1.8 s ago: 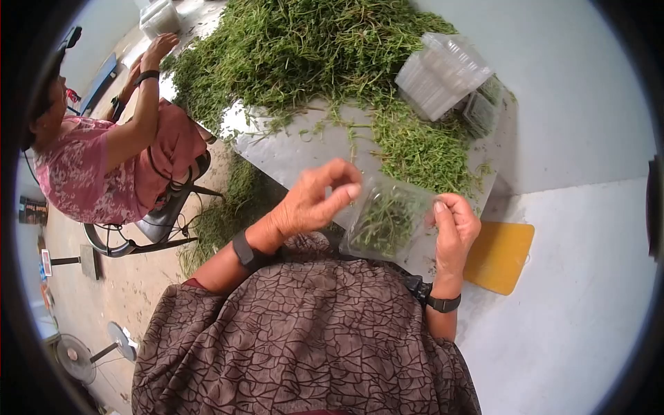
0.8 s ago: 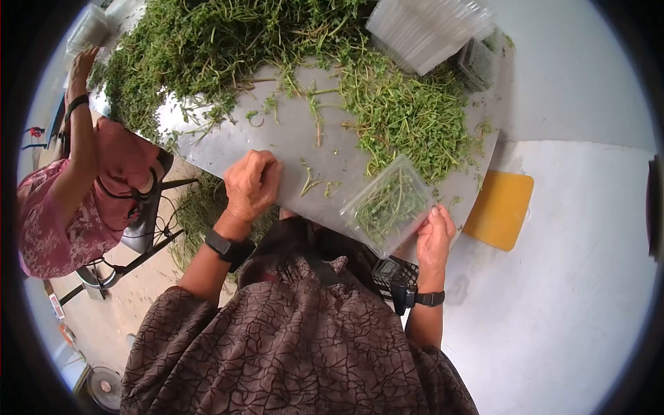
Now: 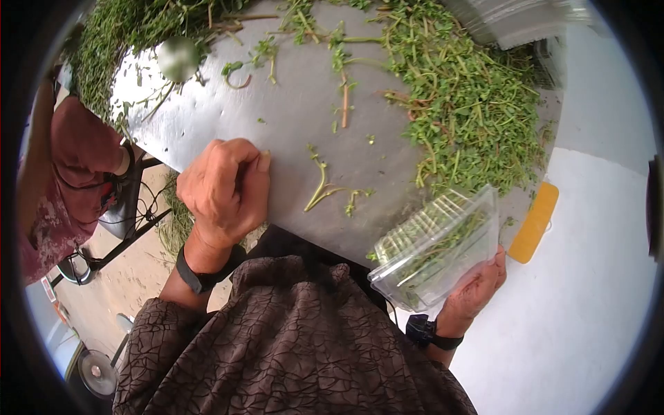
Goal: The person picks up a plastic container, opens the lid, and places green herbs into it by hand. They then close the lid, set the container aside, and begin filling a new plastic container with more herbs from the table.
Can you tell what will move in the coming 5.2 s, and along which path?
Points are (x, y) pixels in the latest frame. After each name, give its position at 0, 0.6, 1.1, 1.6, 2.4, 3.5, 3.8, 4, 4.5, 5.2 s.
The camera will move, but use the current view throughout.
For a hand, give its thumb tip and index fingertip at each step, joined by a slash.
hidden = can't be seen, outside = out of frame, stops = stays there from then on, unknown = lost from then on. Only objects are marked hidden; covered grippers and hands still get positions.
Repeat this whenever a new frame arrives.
clear plastic clamshell container of green herbs: (438, 251) (453, 231) (441, 228) (438, 227) (432, 224) (430, 240) (384, 319) (351, 348) (321, 363) (313, 332)
left hand: (256, 155)/(250, 157) (259, 152)/(249, 159) (260, 151)/(245, 158) (264, 155)/(251, 156) (261, 152)/(248, 157) (256, 151)/(244, 152) (272, 325)/(291, 260) (343, 401)/(368, 340) (329, 359)/(334, 338) (305, 315)/(313, 308)
right hand: (490, 259)/(483, 240) (489, 256)/(489, 235) (492, 254)/(482, 246) (487, 255)/(475, 249) (487, 251)/(472, 246) (481, 259)/(469, 254) (452, 323)/(446, 319) (397, 349)/(398, 352) (346, 355)/(350, 361) (334, 342)/(327, 293)

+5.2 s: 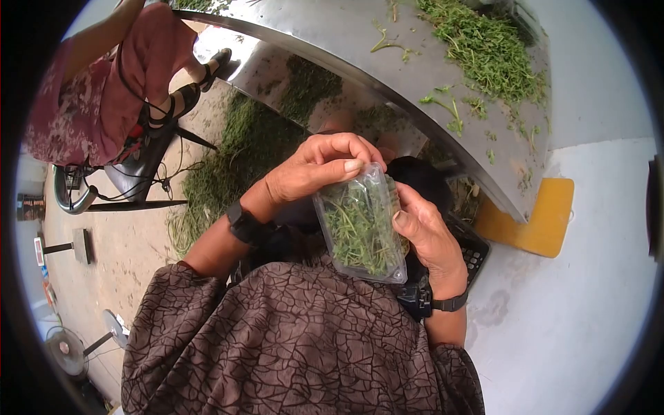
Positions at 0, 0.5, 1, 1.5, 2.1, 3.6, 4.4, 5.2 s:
clear plastic clamshell container of green herbs: (361, 225) (373, 217) (396, 192) (400, 196) (391, 216) (356, 219) (379, 210) (383, 217)
left hand: (359, 166)/(366, 172) (372, 169)/(383, 170) (398, 213)/(390, 140) (388, 205)/(397, 143) (380, 167)/(385, 158) (355, 173)/(344, 180) (385, 169)/(372, 175) (380, 178)/(379, 177)
right hand: (397, 215)/(377, 186) (403, 195)/(367, 190) (419, 177)/(406, 157) (417, 182)/(409, 161) (409, 196)/(387, 181) (401, 213)/(395, 212) (416, 217)/(408, 219) (424, 216)/(416, 220)

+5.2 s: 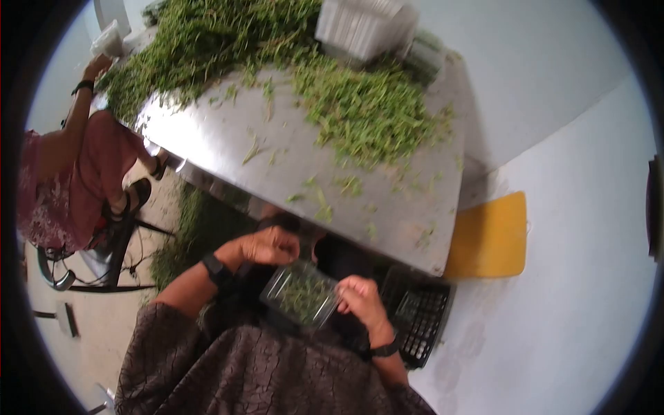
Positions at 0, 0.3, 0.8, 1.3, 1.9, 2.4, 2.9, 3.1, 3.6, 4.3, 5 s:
clear plastic clamshell container of green herbs: (302, 295) (295, 293) (292, 290) (294, 288) (294, 287) (292, 288) (286, 290) (285, 289) (285, 290) (275, 305) (272, 305)
left hand: (291, 262)/(293, 260) (281, 261)/(282, 260) (281, 257)/(281, 257) (282, 250)/(290, 252) (285, 247)/(289, 252) (281, 246)/(288, 249) (280, 246)/(285, 249) (278, 246)/(285, 249) (278, 247)/(285, 250) (273, 264)/(278, 266) (271, 266)/(277, 268)
right hand: (340, 287)/(335, 291) (334, 286)/(328, 289) (332, 285)/(327, 286) (338, 282)/(331, 282) (340, 283)/(332, 276) (331, 291)/(325, 271) (321, 295)/(317, 276) (321, 294)/(317, 277) (320, 295)/(316, 279) (307, 309)/(304, 296) (302, 309)/(296, 295)

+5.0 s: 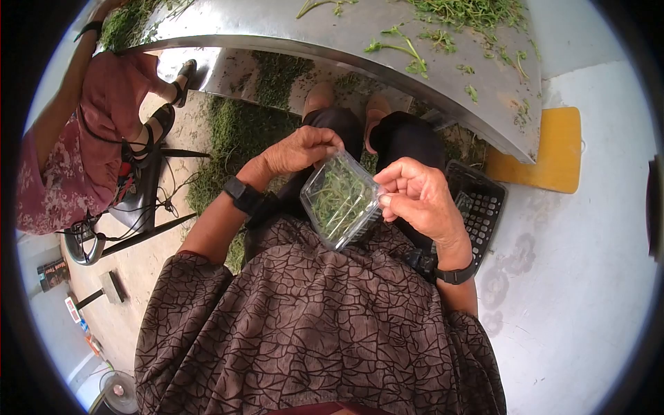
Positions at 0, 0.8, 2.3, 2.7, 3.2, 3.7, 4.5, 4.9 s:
clear plastic clamshell container of green herbs: (341, 200) (341, 201) (328, 197) (320, 203) (334, 202) (349, 170) (334, 171) (333, 171)
left hand: (334, 153)/(341, 156) (335, 152)/(344, 155) (313, 145)/(321, 146) (307, 144)/(313, 148) (339, 153)/(349, 141) (333, 189)/(336, 108) (312, 136)/(348, 119) (312, 132)/(351, 122)
right hand: (385, 199)/(376, 182) (376, 203)/(376, 188) (382, 212)/(379, 198) (391, 221)/(384, 210) (354, 210)/(358, 148) (371, 192)/(396, 129) (370, 172)/(381, 133) (368, 172)/(376, 136)

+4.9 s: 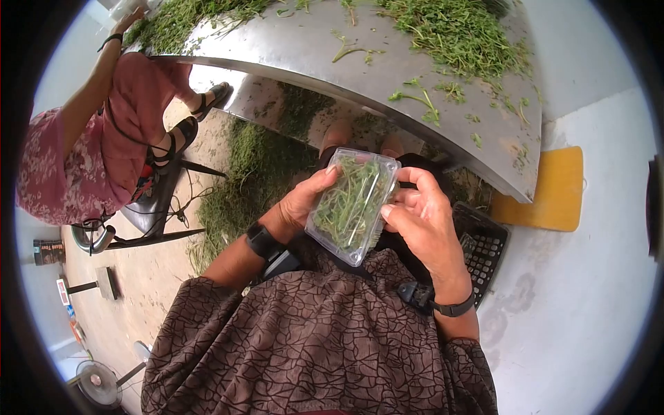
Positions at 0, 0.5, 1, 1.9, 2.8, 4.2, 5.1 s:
clear plastic clamshell container of green herbs: (352, 205) (350, 207) (348, 210) (342, 224) (344, 222) (388, 220) (398, 228)
left hand: (338, 169)/(370, 163) (345, 174)/(369, 169) (339, 170)/(365, 182) (345, 183)/(362, 204) (350, 187)/(363, 205) (367, 170)/(378, 164) (409, 182)/(398, 190)
right hand: (383, 208)/(392, 177) (380, 211)/(388, 182) (386, 209)/(408, 169) (387, 219)/(385, 212) (386, 225)/(388, 222) (412, 228)/(405, 212) (435, 227)/(428, 231)

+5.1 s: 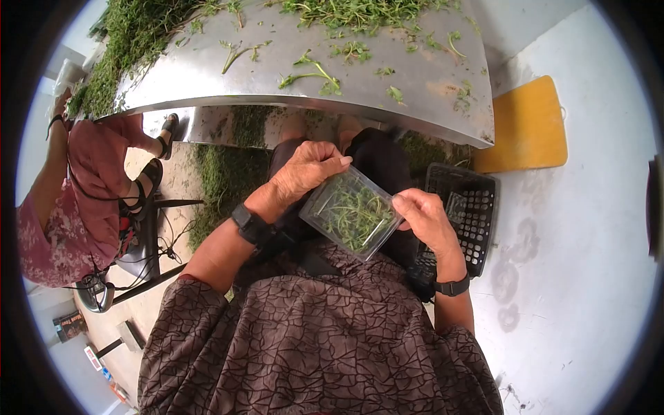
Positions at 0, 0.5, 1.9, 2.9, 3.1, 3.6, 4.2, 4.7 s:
clear plastic clamshell container of green herbs: (353, 212) (351, 219) (451, 202) hidden hidden hidden hidden hidden
left hand: (350, 161)/(342, 173) (351, 168)/(341, 178) (327, 144)/(330, 143) (325, 164)/(327, 160) (320, 169)/(321, 164) (206, 81)/(203, 69) (218, 44)/(205, 27) (228, 50)/(212, 29)
right hand: (392, 200)/(390, 206) (398, 212)/(398, 217) (470, 230)/(466, 226) (433, 260)/(435, 260) (438, 240)/(435, 241) (558, 119)/(554, 121) unknown

